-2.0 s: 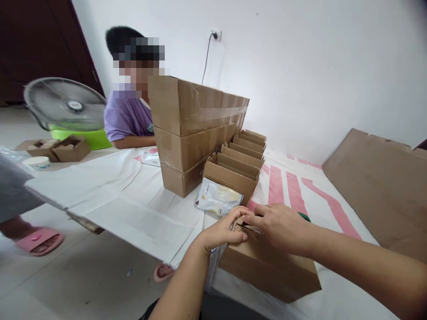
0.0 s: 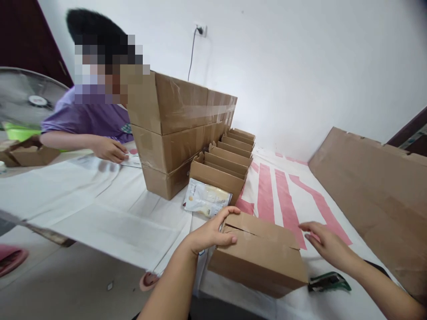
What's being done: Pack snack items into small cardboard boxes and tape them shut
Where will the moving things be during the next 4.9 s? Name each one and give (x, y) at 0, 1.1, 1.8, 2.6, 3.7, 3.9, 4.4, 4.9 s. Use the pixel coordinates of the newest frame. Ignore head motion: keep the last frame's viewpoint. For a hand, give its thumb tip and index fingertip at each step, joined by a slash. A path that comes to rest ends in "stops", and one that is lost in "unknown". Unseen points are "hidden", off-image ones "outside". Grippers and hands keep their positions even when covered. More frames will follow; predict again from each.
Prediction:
left hand: (237, 242)/(239, 213) (239, 233)/(240, 208) (238, 232)/(239, 207) (239, 233)/(240, 208) (239, 233)/(240, 208) (239, 233)/(240, 208) (239, 231)/(239, 207) (240, 223)/(237, 205)
right hand: (305, 234)/(298, 230) (254, 234)/(248, 233) (250, 228)/(241, 230) (253, 239)/(250, 230) (257, 232)/(250, 233) (254, 233)/(251, 238) (270, 226)/(270, 223) (370, 299)/(376, 299)

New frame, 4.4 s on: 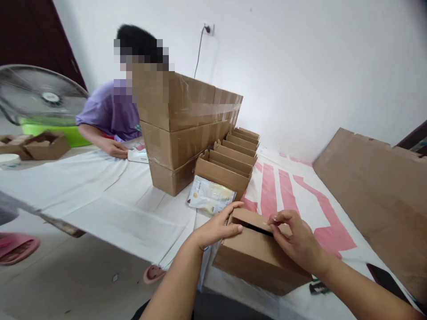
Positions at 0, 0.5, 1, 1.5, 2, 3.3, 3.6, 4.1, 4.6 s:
small brown cardboard box: (261, 252) (258, 248) (260, 251) (260, 251) (261, 253) (264, 253) (266, 256) (265, 260) (272, 257)
left hand: (244, 229)/(244, 205) (244, 221)/(241, 203) (247, 223)/(242, 204) (246, 224)/(242, 204) (248, 225)/(243, 205) (232, 206)/(231, 199) (237, 212)/(229, 218) (246, 223)/(244, 227) (259, 252)/(260, 261)
right hand: (275, 224)/(275, 222) (377, 303)/(382, 303) outside outside outside (356, 304)/(359, 312) (331, 263)/(320, 256) (317, 298)/(318, 299) (314, 307)/(314, 303)

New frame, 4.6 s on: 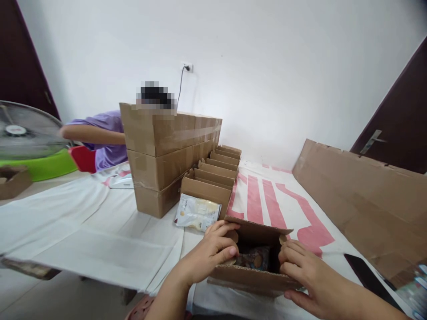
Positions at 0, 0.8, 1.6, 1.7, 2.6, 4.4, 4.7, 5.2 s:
colorful blue and yellow snack pouch: (254, 259) (254, 259) (254, 259) (254, 259) (254, 259) hidden (235, 247) (257, 224)
left hand: (239, 250)/(241, 260) (245, 251)/(248, 261) (240, 244)/(239, 251) (239, 243)/(235, 248) (230, 242)/(221, 235) (221, 242)/(222, 208) (219, 242)/(222, 209) (211, 234)/(211, 205)
right hand: (288, 291)/(287, 287) (292, 282)/(297, 287) (290, 274)/(293, 280) (290, 273)/(293, 279) (290, 273)/(288, 262) unknown

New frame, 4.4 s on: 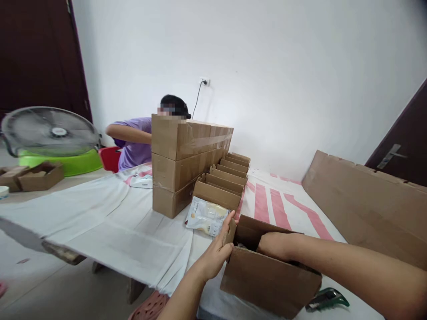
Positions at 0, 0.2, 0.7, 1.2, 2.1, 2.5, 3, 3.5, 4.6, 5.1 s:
small brown cardboard box: (270, 271) (267, 273) (255, 267) (257, 255) (257, 255) (257, 255) (257, 259) (223, 234) (194, 226) (196, 225)
colorful blue and yellow snack pouch: hidden (247, 247) (269, 224) (267, 187) (257, 176) (287, 184) (277, 224) (259, 298) (202, 274) (198, 274)
left hand: (231, 246)/(232, 213) (229, 245)/(233, 213) (222, 237)/(222, 209) (216, 187)/(221, 186) (248, 170)/(244, 171) (247, 175)/(242, 174) (220, 286)/(221, 235) (197, 256)/(194, 229) (182, 277)/(161, 243) (175, 273)/(159, 239)

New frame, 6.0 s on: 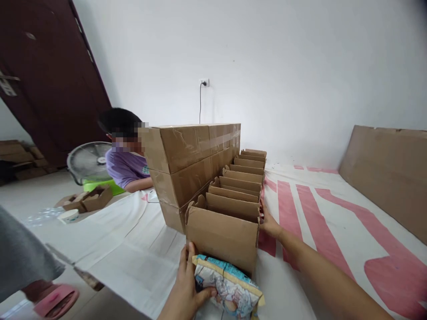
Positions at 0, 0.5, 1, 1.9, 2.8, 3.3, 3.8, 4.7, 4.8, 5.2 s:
small brown cardboard box: (223, 231) (231, 216) (234, 214) (227, 213) (223, 212) (223, 212) (224, 211) (225, 212) stops
colorful blue and yellow snack pouch: (227, 286) (238, 259) (238, 254) (225, 250) (221, 249) (222, 248) stops
open brown cardboard box: (234, 191) (238, 187) (239, 184) (239, 184) (239, 184) (239, 184) (234, 181) stops
left hand: (209, 281)/(188, 243) (223, 258)/(203, 225) (226, 253)/(206, 224) (215, 246)/(200, 223) (207, 243)/(189, 224) (202, 238)/(193, 225) (201, 239)/(195, 227) (204, 241)/(195, 228) (205, 242)/(195, 228) (209, 247)/(197, 229)
right hand: (251, 225)/(258, 197) (254, 213)/(256, 202) unknown

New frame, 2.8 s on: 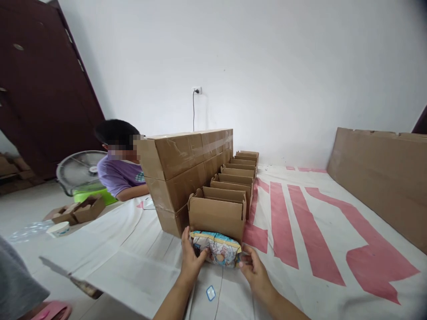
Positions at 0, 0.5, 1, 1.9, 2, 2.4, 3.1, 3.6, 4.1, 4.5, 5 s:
small brown cardboard box: (217, 214) (217, 215) (218, 214) (219, 215) (219, 216) (221, 217) (220, 205) stops
colorful blue and yellow snack pouch: (216, 249) (217, 249) (217, 247) (218, 246) (217, 247) (219, 248) (219, 232) (216, 232) (216, 236) stops
small taped cardboard box: hidden hidden hidden (141, 240) (141, 240) (141, 240) (141, 240) (141, 240) (141, 240) (149, 248) (166, 263)
left hand: (202, 245)/(185, 228) (197, 240)/(189, 229) (197, 241)/(191, 230) (199, 243)/(190, 231) (200, 244)/(190, 232) (204, 249)/(193, 232) (198, 245)/(196, 234) (200, 244)/(200, 235) (203, 255)/(205, 245) (138, 222)/(145, 217) (150, 244)/(151, 236)
right hand: (240, 260)/(242, 246) (253, 201)/(262, 198) (246, 194)/(248, 186) (243, 188)/(244, 181) (243, 187)/(244, 181) (251, 192)/(253, 189) (216, 255)/(203, 249) (215, 269)/(207, 261) outside outside outside

